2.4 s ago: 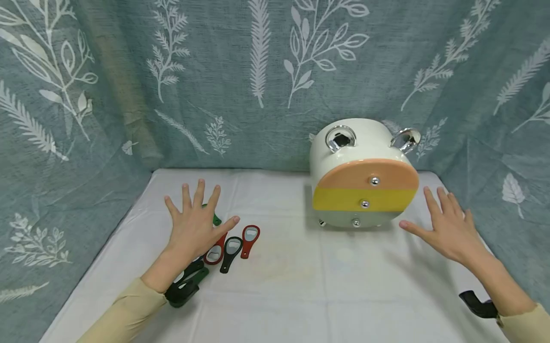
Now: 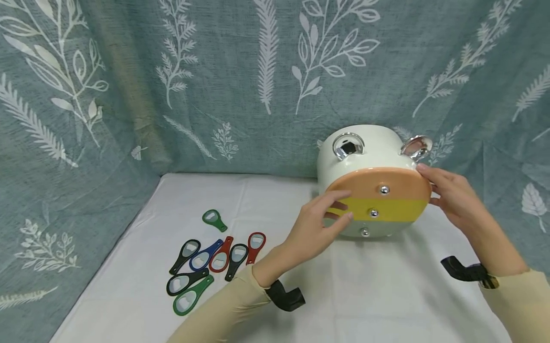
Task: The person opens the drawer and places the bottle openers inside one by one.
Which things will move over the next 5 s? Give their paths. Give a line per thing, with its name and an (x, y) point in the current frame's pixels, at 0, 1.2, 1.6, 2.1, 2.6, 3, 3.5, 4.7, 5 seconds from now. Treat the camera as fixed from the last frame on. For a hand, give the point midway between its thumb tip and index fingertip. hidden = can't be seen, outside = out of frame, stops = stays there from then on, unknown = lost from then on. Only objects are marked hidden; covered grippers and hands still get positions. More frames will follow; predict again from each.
orange drawer: (379, 185) (379, 185) (380, 185) (381, 188) (383, 194) (382, 196) (383, 202) (385, 207) (384, 208)
left hand: (339, 205) (375, 191) (376, 189) (377, 195) (379, 204) (378, 206) (380, 216) (382, 224) (380, 227)
right hand: (399, 169) (397, 168) (398, 167) (401, 167) (401, 169) (401, 172) (406, 175) (406, 180) (407, 182)

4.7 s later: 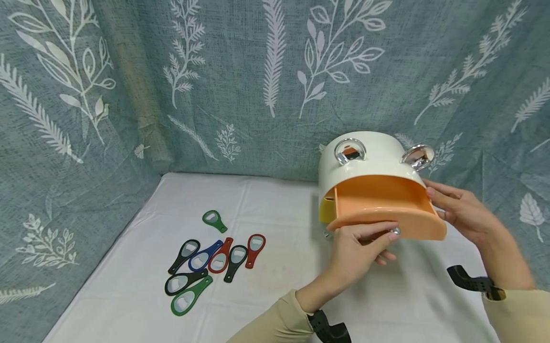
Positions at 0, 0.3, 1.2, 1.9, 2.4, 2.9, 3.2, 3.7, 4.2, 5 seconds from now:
red bottle opener: (254, 249) (254, 249) (254, 249) (255, 247) (255, 247) (260, 251) (261, 251) (267, 256) (268, 257) (270, 263)
left hand: (384, 228) (382, 231) (255, 248) (243, 250) (243, 252) (242, 254) (245, 254) (247, 256) (248, 260) (250, 260)

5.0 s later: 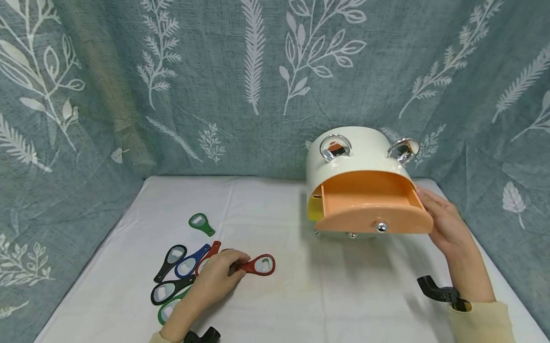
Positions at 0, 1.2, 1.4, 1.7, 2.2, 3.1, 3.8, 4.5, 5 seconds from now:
red bottle opener: (258, 266) (259, 254) (259, 236) (285, 201) (348, 187) hidden hidden hidden hidden
left hand: (238, 263) (238, 251) (236, 236) (255, 204) (321, 185) (273, 191) (216, 253) (222, 261) (230, 266)

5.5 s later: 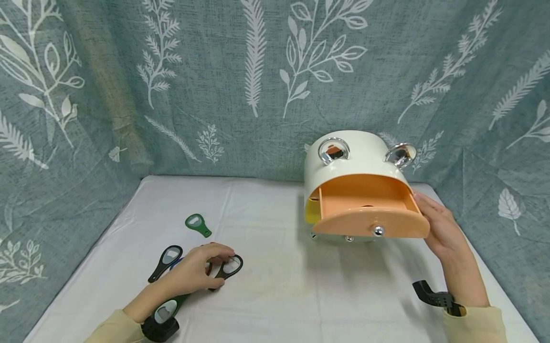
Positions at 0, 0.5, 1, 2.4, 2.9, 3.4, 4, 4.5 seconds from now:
black bottle opener: (227, 271) (228, 275) (231, 277) (236, 272) (235, 264) (254, 225) (310, 188) (343, 187)
left hand: (222, 264) (218, 266) (217, 269) (221, 267) (219, 259) (231, 224) (283, 191) (318, 188)

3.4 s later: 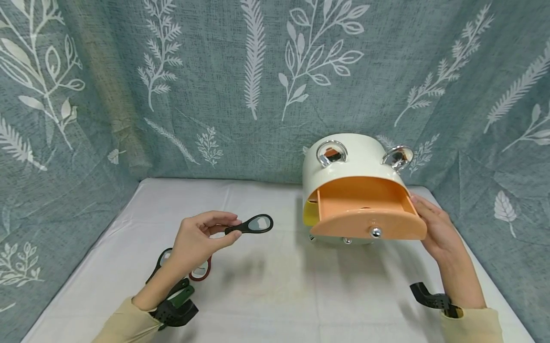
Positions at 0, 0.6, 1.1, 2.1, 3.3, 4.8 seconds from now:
black bottle opener: (253, 226) (308, 189) (341, 188) (358, 186) (355, 209) (355, 209)
left hand: (229, 224) (282, 191) (317, 188) (336, 186) (216, 205) (180, 220)

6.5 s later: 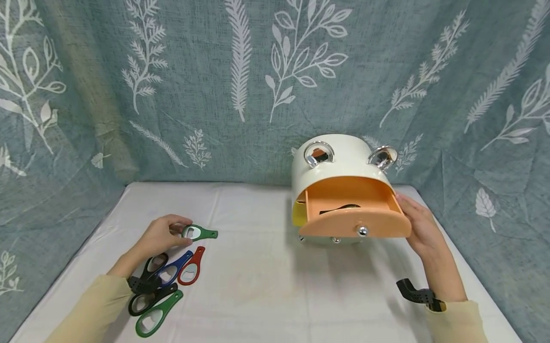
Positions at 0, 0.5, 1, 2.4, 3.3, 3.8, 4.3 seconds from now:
green bottle opener: (198, 233) (198, 233) (196, 229) (231, 208) (318, 193) (327, 187) (328, 189)
left hand: (184, 230) (185, 230) (185, 227) (214, 208) (297, 192) (307, 187) (309, 187)

